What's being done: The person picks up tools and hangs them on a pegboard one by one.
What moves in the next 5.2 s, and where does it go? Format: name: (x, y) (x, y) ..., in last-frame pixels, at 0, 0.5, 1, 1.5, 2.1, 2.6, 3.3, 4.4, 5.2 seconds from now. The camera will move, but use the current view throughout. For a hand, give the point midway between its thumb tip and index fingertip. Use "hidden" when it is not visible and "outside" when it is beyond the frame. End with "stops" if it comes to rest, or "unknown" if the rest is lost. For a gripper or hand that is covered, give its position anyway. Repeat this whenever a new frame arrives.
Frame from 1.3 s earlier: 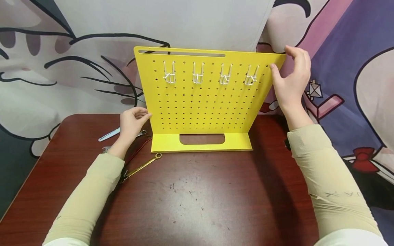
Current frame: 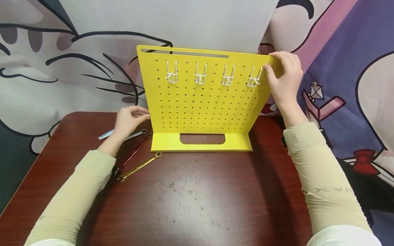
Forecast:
light blue scissors: (113, 132) (113, 132) (113, 132) (120, 127) (119, 128) (118, 127) (116, 126) (137, 102) (158, 90)
left hand: (146, 113) (127, 122) (116, 127) (112, 130) (112, 131) (111, 133) (110, 133) (135, 111) (157, 99)

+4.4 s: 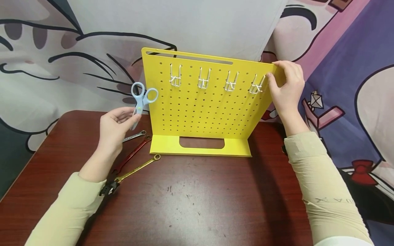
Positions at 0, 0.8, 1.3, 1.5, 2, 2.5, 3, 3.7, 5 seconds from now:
light blue scissors: (140, 104) (161, 93) (165, 93) (166, 92) (168, 91) (172, 91) stops
left hand: (137, 112) (159, 102) (165, 100) (166, 100) (168, 99) (165, 105) (150, 124) (130, 139) (122, 141)

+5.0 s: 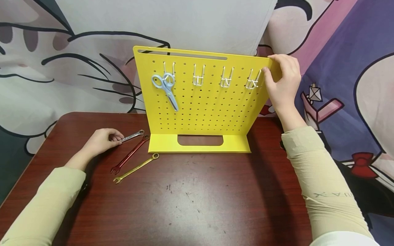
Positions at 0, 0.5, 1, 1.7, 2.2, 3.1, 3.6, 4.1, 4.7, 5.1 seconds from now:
silver wrench: (122, 140) (122, 140) (123, 142) (126, 139) (139, 134) (169, 122) (186, 110) (191, 107) (192, 101) (195, 101)
left hand: (120, 141) (120, 141) (120, 143) (122, 141) (136, 137) (166, 124) (184, 114) (190, 109) (191, 103) (193, 103)

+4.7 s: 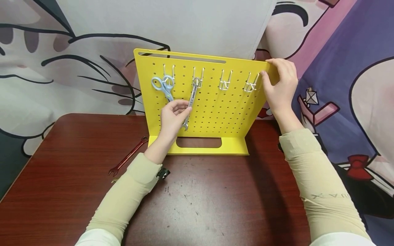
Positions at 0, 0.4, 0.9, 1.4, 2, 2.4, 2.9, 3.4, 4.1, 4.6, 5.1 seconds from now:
left hand: (190, 105) (193, 105) (191, 104) (187, 111) (170, 131) (155, 140) (139, 146) (132, 149) stops

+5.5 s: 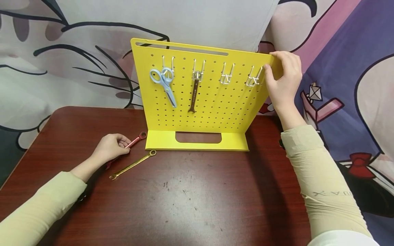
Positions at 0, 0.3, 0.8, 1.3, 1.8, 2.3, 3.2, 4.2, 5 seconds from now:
red wrench: (127, 148) (127, 148) (122, 147) (129, 146) (146, 146) (160, 138) (201, 115) (218, 103) (219, 98)
left hand: (127, 148) (127, 148) (124, 147) (134, 144) (150, 143) (164, 134) (203, 114) (220, 101) (219, 98)

